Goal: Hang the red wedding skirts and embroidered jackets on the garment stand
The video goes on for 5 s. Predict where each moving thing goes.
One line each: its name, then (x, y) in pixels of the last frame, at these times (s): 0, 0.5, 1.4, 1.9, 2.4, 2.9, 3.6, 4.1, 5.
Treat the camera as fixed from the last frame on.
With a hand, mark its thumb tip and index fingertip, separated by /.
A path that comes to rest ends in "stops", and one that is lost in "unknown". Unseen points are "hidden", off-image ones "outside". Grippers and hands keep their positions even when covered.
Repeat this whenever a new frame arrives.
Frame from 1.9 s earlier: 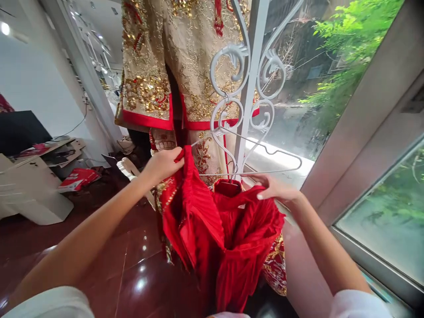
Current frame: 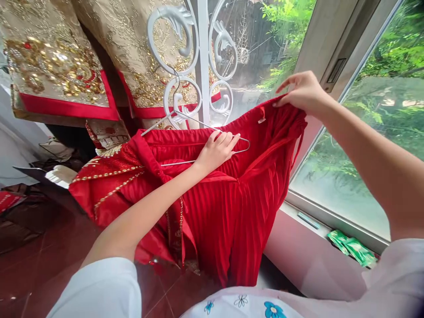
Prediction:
red pleated skirt with gold embroidery: (209, 199) (182, 209) (188, 213) (179, 223) (179, 209) (189, 199) (187, 204) (185, 209) (199, 190)
left hand: (232, 152)/(240, 135) (212, 154)/(224, 138) (223, 157)/(233, 147) unknown
right hand: (269, 105)/(272, 95) (207, 178)/(204, 162) (251, 94)/(253, 103) (201, 145)/(212, 154) (220, 139)/(227, 148) (222, 200)/(221, 190) (150, 128)/(154, 137) (151, 127)/(156, 135) (222, 202)/(229, 194)

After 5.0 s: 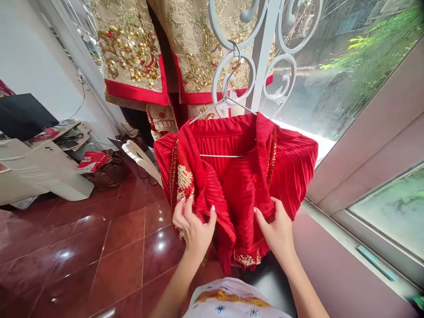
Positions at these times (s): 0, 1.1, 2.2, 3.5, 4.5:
red pleated skirt with gold embroidery: (232, 185) (217, 182) (224, 180) (223, 184) (225, 188)
left hand: (208, 204)/(189, 191) (223, 257)/(227, 258) (224, 258)/(228, 258) (213, 242)/(214, 252) (217, 236)/(217, 246)
right hand: (256, 206)/(265, 198) (223, 256)/(228, 261) (232, 264)/(232, 273) (209, 220)/(219, 230) (225, 228)/(231, 243)

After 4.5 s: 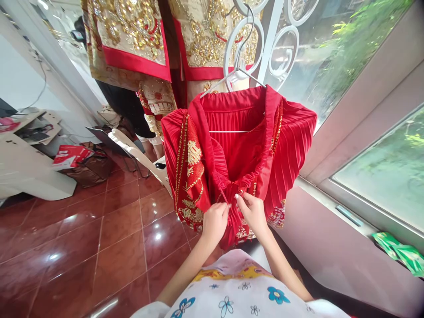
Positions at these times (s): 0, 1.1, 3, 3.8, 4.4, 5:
red pleated skirt with gold embroidery: (232, 163) (237, 165) (237, 178) (239, 178) stops
left hand: (227, 206)/(228, 214) (239, 206)/(232, 202) (82, 132)/(84, 147) (218, 138)/(222, 136) (204, 125)/(201, 127) (248, 108)/(234, 114)
right hand: (236, 196)/(242, 208) (241, 199)/(243, 198) (315, 124)/(315, 132) (249, 121)/(240, 126) (263, 129)/(266, 135) (238, 98)/(232, 100)

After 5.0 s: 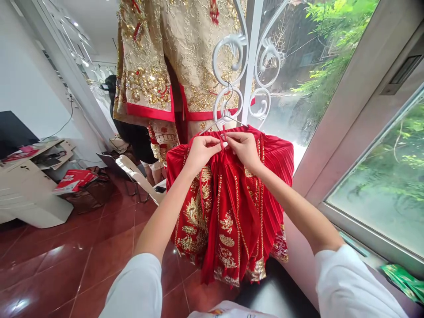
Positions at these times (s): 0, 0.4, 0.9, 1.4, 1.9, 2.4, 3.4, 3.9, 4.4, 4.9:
red pleated skirt with gold embroidery: (229, 201) (229, 202) (229, 205) (230, 206) (229, 206) (227, 204) (222, 205) (226, 201) (227, 203) (214, 202)
left hand: (231, 145)/(222, 148) (223, 150)/(221, 151) (220, 150)/(219, 150) (207, 146)/(203, 144) (209, 147)/(198, 148) (189, 156)/(184, 140) (176, 135)/(177, 140) (178, 142)/(181, 138) (180, 169)/(181, 171) (123, 124)/(125, 139)
right hand: (225, 137)/(221, 138) (223, 143)/(216, 147) (222, 147)/(221, 150) (239, 146)/(241, 146) (237, 154)/(248, 159) (267, 147)/(265, 134) (259, 153)/(262, 161) (262, 130)/(272, 138) (264, 128)/(263, 135) (256, 131)/(265, 142)

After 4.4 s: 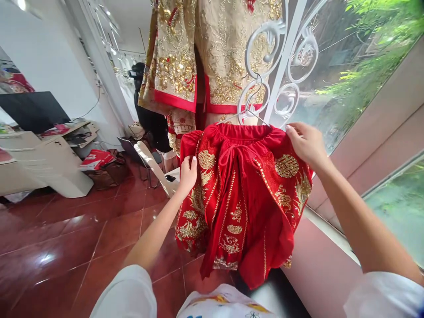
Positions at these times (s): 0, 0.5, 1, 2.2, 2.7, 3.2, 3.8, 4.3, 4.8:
red pleated skirt with gold embroidery: (240, 199) (227, 196) (237, 195) (236, 185) (236, 189) (238, 185) (240, 187) (243, 185) (242, 191)
left hand: (196, 159)/(196, 162) (151, 108)/(150, 123) (209, 137)/(209, 125) unknown
right hand: (289, 126)/(286, 134) (279, 129)/(288, 142) (275, 147)/(277, 128) (320, 156)/(322, 165) (325, 159)/(307, 156) (300, 177)/(293, 169) (244, 178)/(244, 171) (253, 172)/(251, 175) unknown

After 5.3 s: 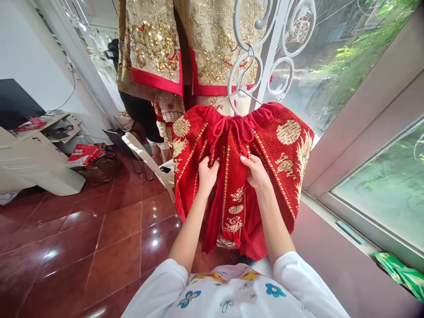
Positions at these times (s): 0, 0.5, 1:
left hand: (217, 158)/(216, 162) (216, 156)/(219, 163) (208, 123)/(209, 133)
right hand: (241, 157)/(239, 157) (241, 154)/(242, 155) (220, 136)/(227, 151)

